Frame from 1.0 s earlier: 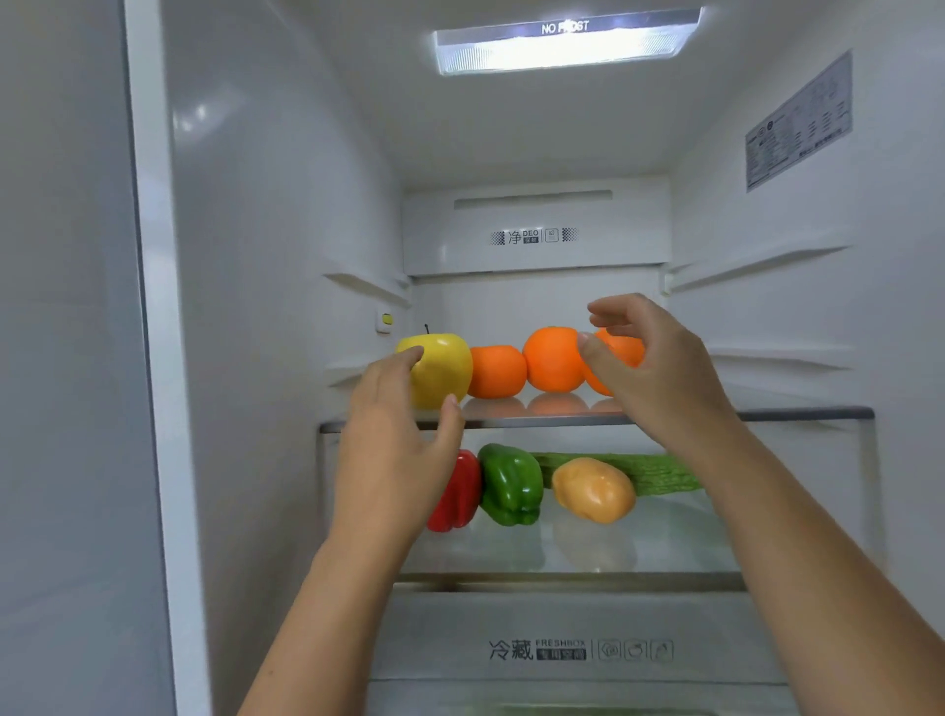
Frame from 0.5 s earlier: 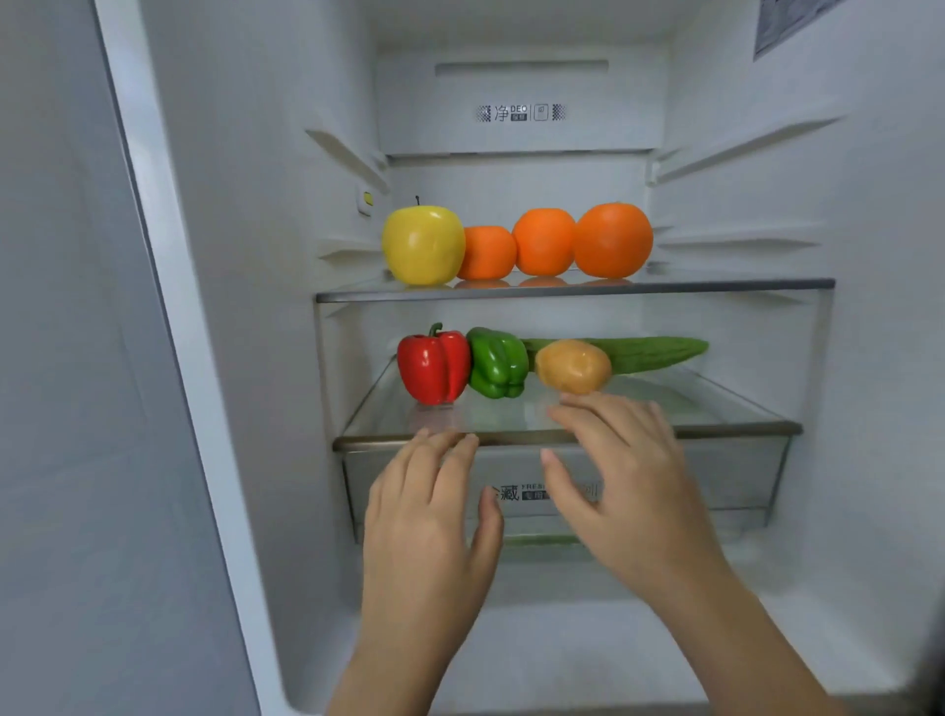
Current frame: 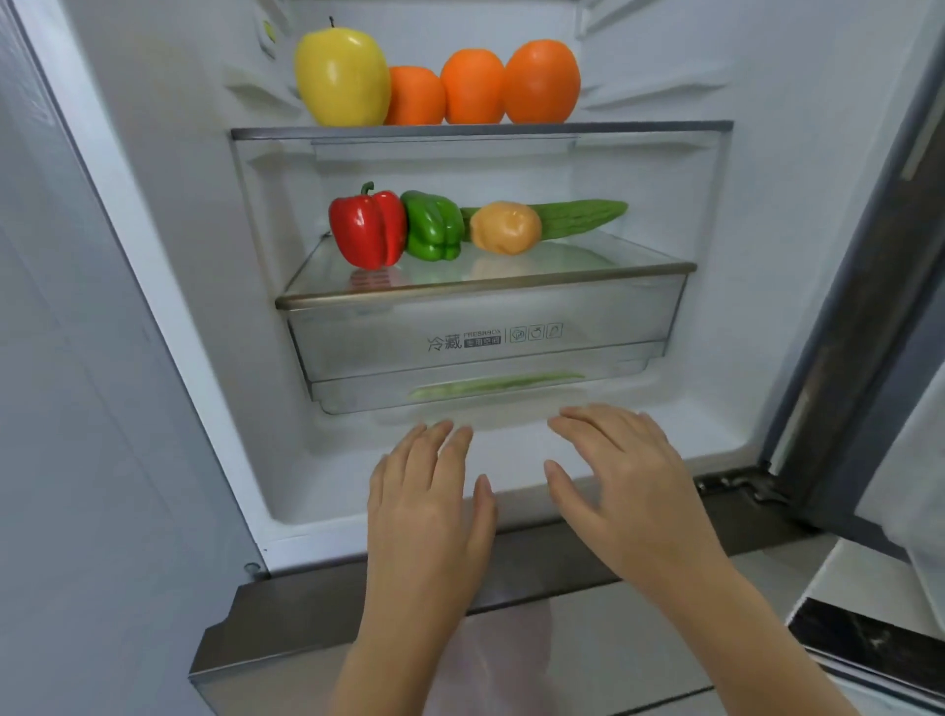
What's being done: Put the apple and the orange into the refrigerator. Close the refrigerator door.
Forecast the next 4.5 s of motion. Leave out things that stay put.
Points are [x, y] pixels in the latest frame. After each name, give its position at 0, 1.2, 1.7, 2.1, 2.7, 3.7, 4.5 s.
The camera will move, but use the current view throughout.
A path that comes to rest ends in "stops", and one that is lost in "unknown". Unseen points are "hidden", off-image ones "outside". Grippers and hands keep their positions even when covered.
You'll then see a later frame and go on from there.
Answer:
refrigerator door: [908, 369] [908, 369] [908, 369] [908, 369] outside outside [876, 378]

